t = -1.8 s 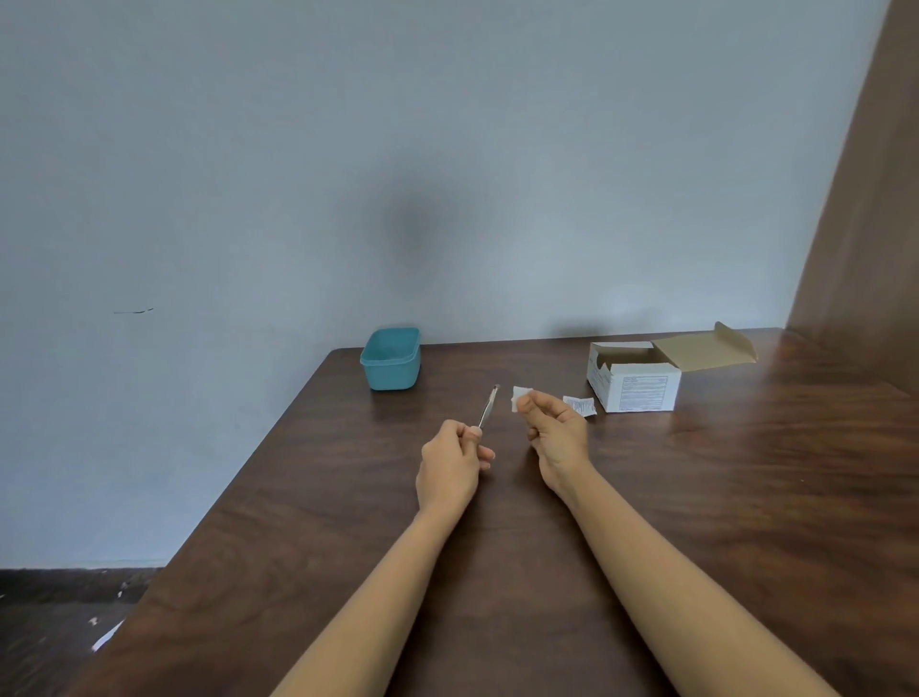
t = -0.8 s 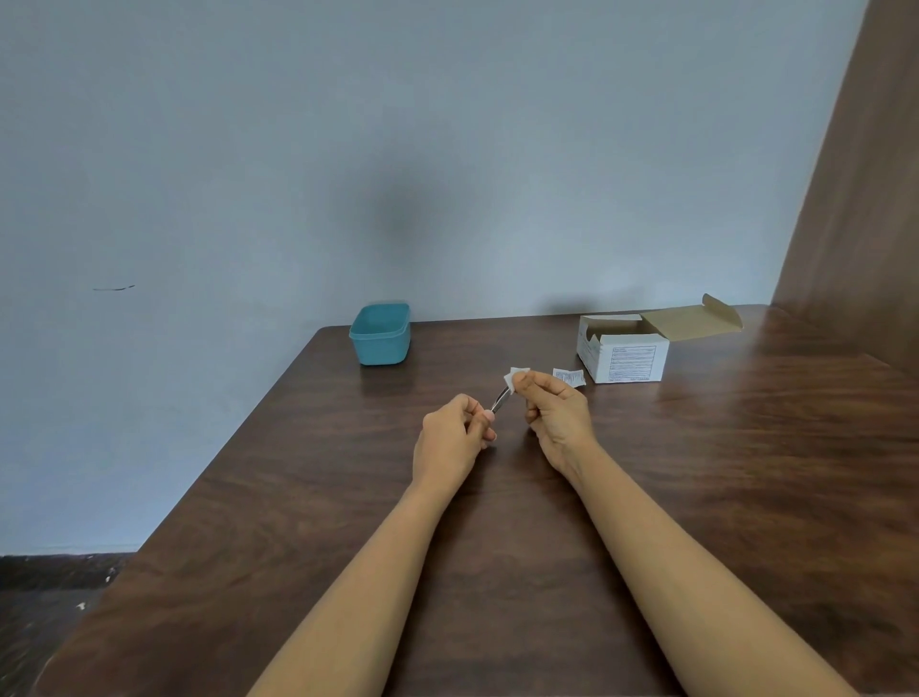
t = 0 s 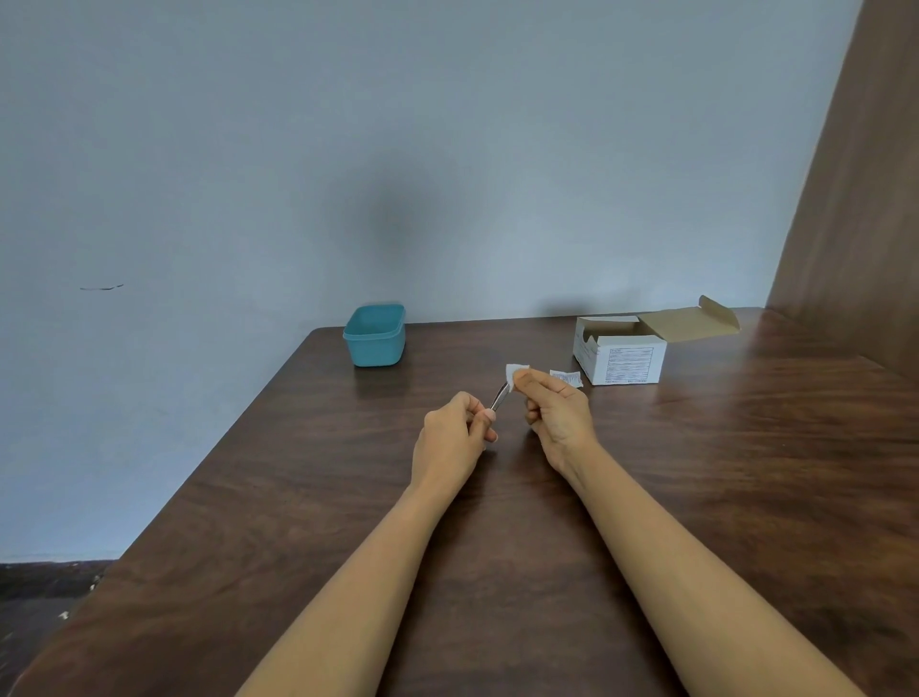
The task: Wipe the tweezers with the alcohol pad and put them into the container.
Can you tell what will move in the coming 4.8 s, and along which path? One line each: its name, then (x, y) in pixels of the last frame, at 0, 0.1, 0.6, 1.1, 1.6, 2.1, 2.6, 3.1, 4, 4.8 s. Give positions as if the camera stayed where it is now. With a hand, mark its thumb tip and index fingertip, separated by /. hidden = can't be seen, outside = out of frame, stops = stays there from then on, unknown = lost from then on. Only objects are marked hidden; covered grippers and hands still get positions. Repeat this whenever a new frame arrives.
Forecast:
white alcohol pad: (515, 375) (514, 374) (519, 377) (519, 377) (517, 377) (516, 377) (503, 387) (507, 387) (488, 401) (509, 388)
right hand: (510, 377)/(512, 375) (510, 377)/(513, 375) (516, 377)/(516, 378) (517, 374)/(514, 378) (516, 371)/(516, 379) (511, 377)/(514, 378) (505, 383)/(504, 390) (507, 381)/(504, 390) (487, 391)/(485, 415) (507, 378)/(517, 410)

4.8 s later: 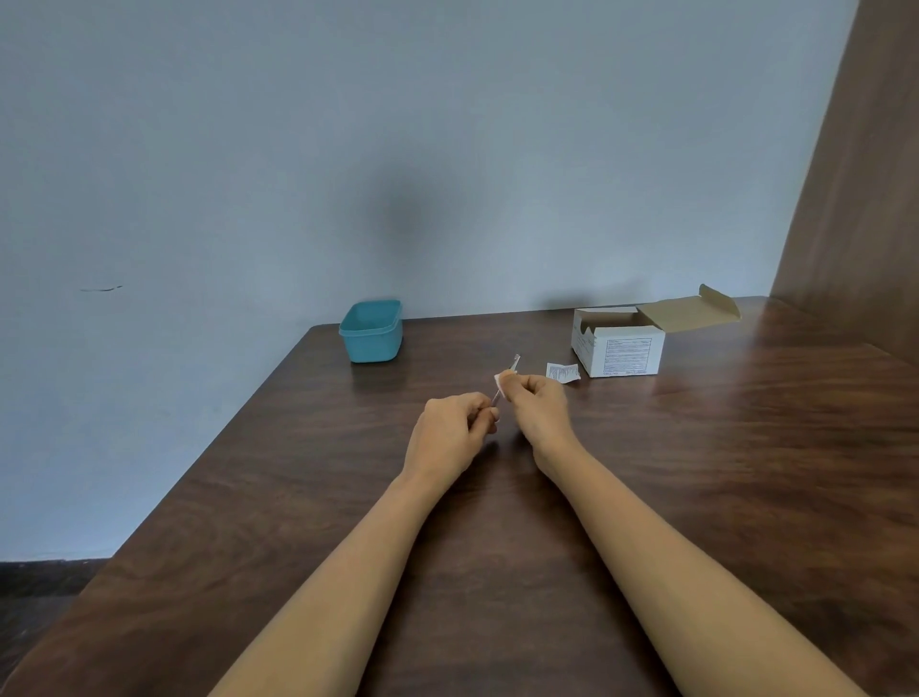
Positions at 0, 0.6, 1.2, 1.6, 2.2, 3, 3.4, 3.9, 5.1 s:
white alcohol pad: (503, 381) (503, 382) (485, 401) (501, 382) (527, 371) (527, 370) (533, 360) (528, 363) (527, 364)
right hand: (501, 371)/(511, 402) (498, 374)/(502, 403) (479, 399)/(486, 413) (496, 372)/(503, 396) (531, 367)/(529, 378) (530, 365)/(532, 377) (537, 354)/(543, 367) (532, 355)/(536, 364) (527, 356)/(528, 364)

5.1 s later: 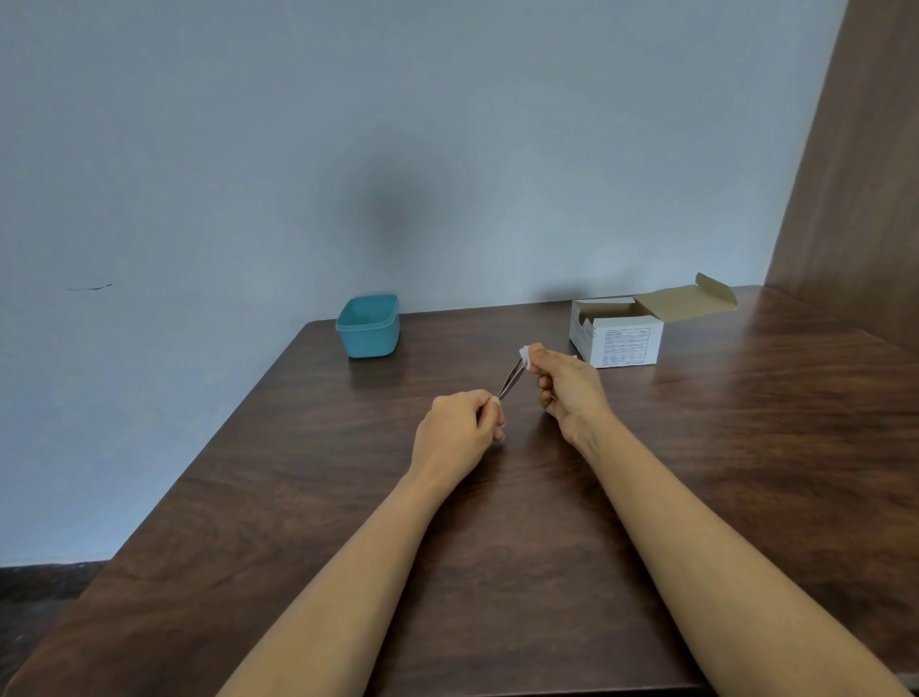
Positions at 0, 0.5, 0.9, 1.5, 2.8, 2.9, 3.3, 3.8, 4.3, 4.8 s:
white alcohol pad: (527, 355) (524, 357) (527, 358) (527, 357) (508, 360) (506, 356) (513, 351) (519, 350) (510, 357) (510, 371)
right hand: (527, 348)/(528, 355) (522, 344)/(532, 361) (527, 358)/(520, 357) (525, 358)/(520, 355) (514, 358)/(507, 367) (510, 357)/(504, 358) (511, 353)/(510, 354) (516, 348)/(520, 354) (504, 359)/(508, 363) (510, 366)/(507, 376)

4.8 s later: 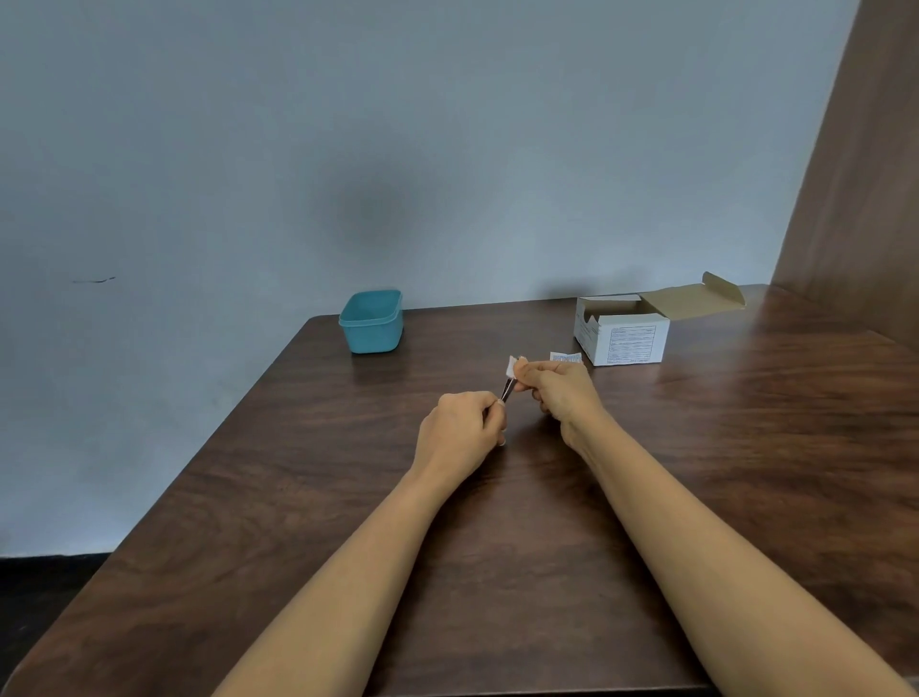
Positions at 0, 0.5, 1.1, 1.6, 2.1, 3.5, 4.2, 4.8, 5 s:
metal tweezers: (508, 387) (506, 378) (505, 376) (509, 376) (507, 373) (521, 380) (502, 368) (523, 376) (518, 379)
white alcohol pad: (514, 368) (509, 362) (509, 361) (509, 370) (507, 368) (532, 354) (498, 378) (535, 349) (527, 357)
right hand: (514, 363)/(512, 373) (497, 364)/(506, 375) (499, 366)/(510, 363) (504, 361)/(506, 372) (498, 363)/(508, 369) (528, 346)/(527, 358) (492, 371)/(501, 391) (533, 338)/(536, 361) (523, 346)/(527, 364)

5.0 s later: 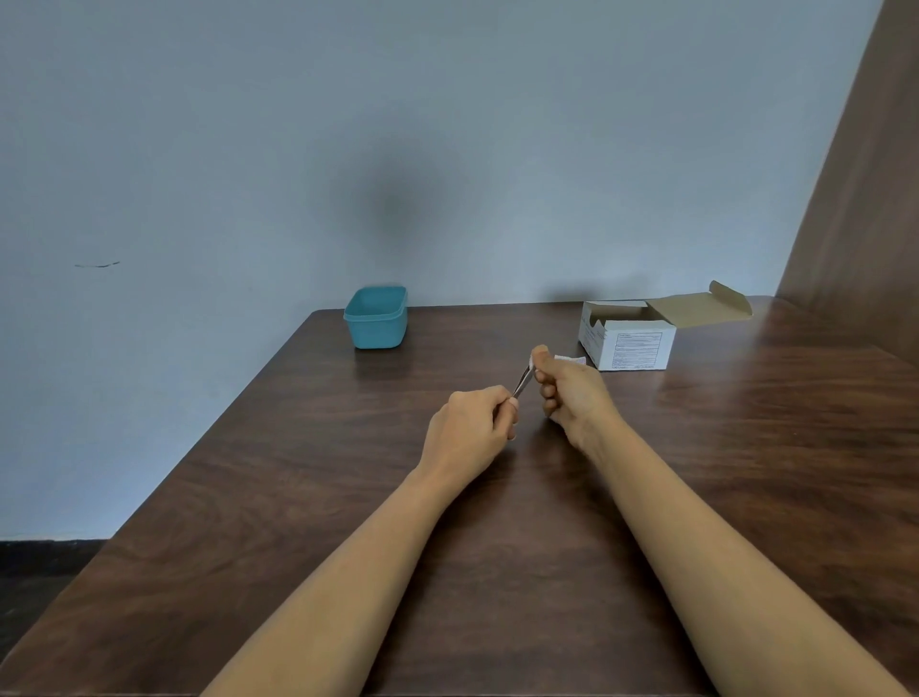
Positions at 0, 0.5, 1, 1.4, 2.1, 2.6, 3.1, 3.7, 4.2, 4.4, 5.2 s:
metal tweezers: (524, 381) (513, 375) (507, 366) (516, 378) (508, 350) (506, 351) (504, 357) (479, 366) (476, 367) (477, 366) (485, 369)
white alcohol pad: (534, 359) (510, 372) (501, 384) (529, 352) (514, 362) (502, 364) (507, 369) (489, 391) (489, 396) (496, 391) (488, 387)
left hand: (510, 397)/(515, 418) (502, 398)/(508, 419) (497, 398)/(499, 416) (506, 394)/(514, 413) (501, 380)/(517, 400) (503, 378)/(517, 402) (495, 373)/(509, 402) (480, 357)/(493, 363) (475, 353)/(484, 355) (474, 358)/(484, 359) (483, 362)/(491, 366)
right hand: (530, 348)/(534, 366) (502, 366)/(509, 385) (491, 380)/(499, 392) (526, 345)/(525, 362) (513, 368)/(511, 365) (505, 369)/(502, 367) (498, 370)/(495, 380) (482, 393)/(481, 400) (485, 393)/(482, 404) (488, 380)/(487, 405) (479, 388)/(482, 390)

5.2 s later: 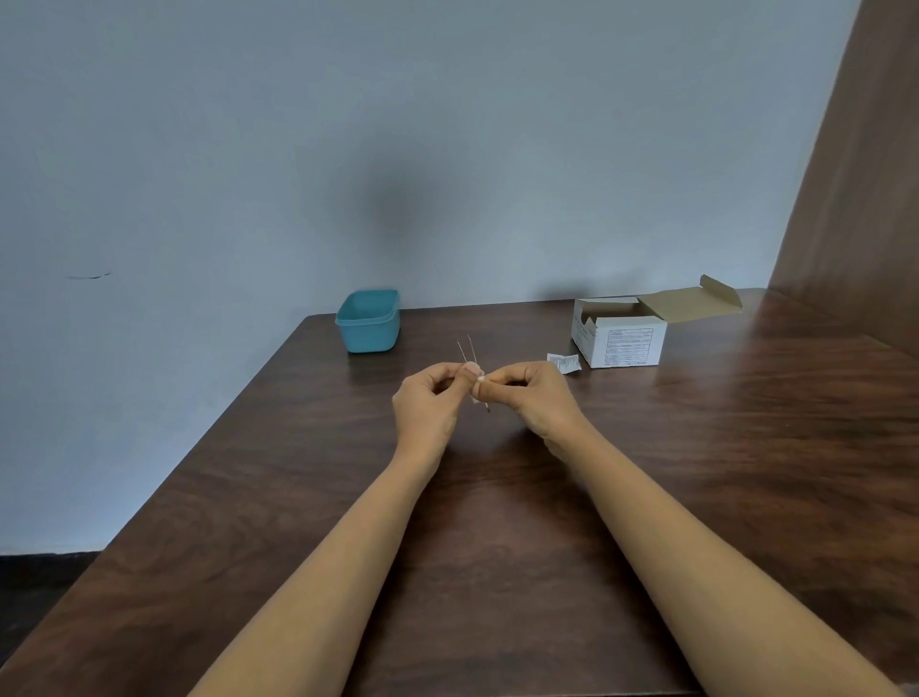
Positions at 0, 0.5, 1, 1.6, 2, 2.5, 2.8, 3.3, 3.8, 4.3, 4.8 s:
metal tweezers: (475, 369) (503, 343) (513, 345) (503, 350) (503, 349) (507, 354) (510, 357) (516, 368) (522, 379) (467, 349) (371, 296)
white alcohol pad: (478, 388) (493, 362) (508, 345) (548, 338) (507, 361) (498, 367) (503, 366) (516, 363) (546, 355) (521, 358) (483, 336)
left hand: (472, 363)/(481, 367) (491, 375)/(505, 383) (505, 380)/(511, 384) (488, 376)/(497, 386) (483, 372)/(479, 387) (484, 391)/(479, 399) (489, 389)/(485, 398) (499, 394)/(495, 405) (503, 398)/(496, 410) (453, 372)/(453, 384) (359, 303)/(358, 316)
right hand: (470, 389)/(472, 391) (485, 356)/(488, 364) (508, 342)/(509, 347) (544, 333)/(550, 343) (505, 352)/(509, 363) (494, 358)/(501, 365) (495, 356)/(505, 367) (509, 356)/(516, 365) (540, 347)/(545, 357) (516, 354)/(516, 363) (478, 333)/(483, 352)

